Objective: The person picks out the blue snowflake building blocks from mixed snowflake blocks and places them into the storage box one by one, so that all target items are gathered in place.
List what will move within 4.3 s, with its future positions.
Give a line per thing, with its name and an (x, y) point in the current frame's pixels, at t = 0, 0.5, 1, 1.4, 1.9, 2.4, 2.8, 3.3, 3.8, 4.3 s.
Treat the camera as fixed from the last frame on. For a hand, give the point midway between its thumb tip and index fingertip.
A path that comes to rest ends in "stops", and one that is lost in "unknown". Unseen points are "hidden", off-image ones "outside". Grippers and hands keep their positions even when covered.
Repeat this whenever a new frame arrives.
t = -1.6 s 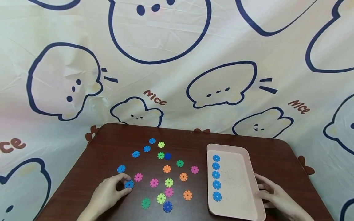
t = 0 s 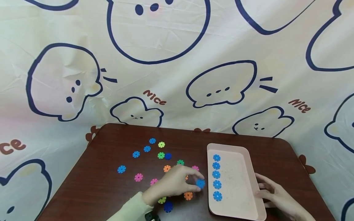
blue snowflake block: (200, 184) (227, 188) (237, 194) (235, 197) stops
left hand: (199, 185) (226, 190) (235, 196) (234, 199) (234, 197) (229, 188) (202, 176) (165, 166) (137, 163) (122, 168)

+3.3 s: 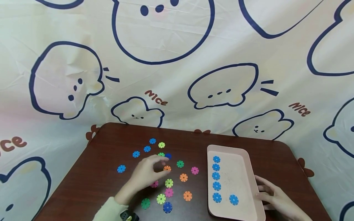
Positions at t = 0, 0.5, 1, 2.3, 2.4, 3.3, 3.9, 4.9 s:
blue snowflake block: (121, 169) (121, 169) (121, 168) (121, 168) (122, 169) (161, 164) (204, 174) (232, 187)
left hand: (166, 166) (137, 162) (122, 167) (121, 168) (122, 168) (159, 166) (202, 174) (231, 187)

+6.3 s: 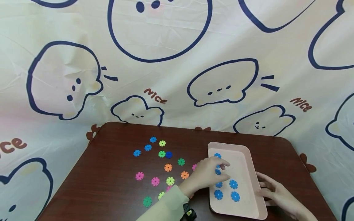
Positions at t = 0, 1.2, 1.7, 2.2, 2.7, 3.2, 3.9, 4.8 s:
blue snowflake block: (137, 153) hidden (136, 153) (133, 154) (133, 153) (135, 153) (147, 151) (200, 158)
left hand: (226, 171) (154, 151) (136, 152) (130, 152) (130, 154) (132, 152) (144, 151) (198, 157)

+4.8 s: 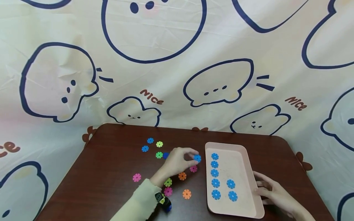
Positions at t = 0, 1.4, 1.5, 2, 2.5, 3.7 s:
blue snowflake block: (197, 158) (229, 172) stops
left hand: (195, 158) (227, 171) (227, 171) (227, 167) (213, 156) (154, 144)

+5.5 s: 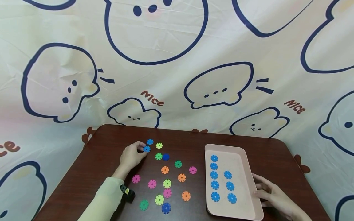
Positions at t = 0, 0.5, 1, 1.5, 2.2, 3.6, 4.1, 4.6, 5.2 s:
blue snowflake block: (147, 149) (149, 149) (160, 145) (185, 146) (217, 157) (226, 165) stops
left hand: (143, 149) (145, 149) (157, 146) (182, 146) (214, 156) (224, 163) (222, 158) (203, 147) (172, 137)

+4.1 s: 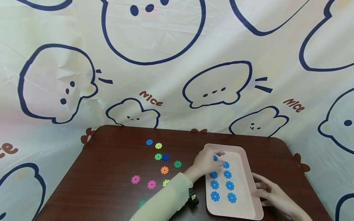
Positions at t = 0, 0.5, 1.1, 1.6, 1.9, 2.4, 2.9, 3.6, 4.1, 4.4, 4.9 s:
blue snowflake block: (149, 142) (149, 142) (149, 142) (149, 142) (149, 142) (149, 141) (149, 141) (150, 141) (158, 137) (169, 135) (194, 136)
left hand: (221, 158) (203, 147) (171, 137) (152, 136) (147, 138) (147, 141) (148, 140) (149, 141) (157, 138) (168, 135) (193, 136)

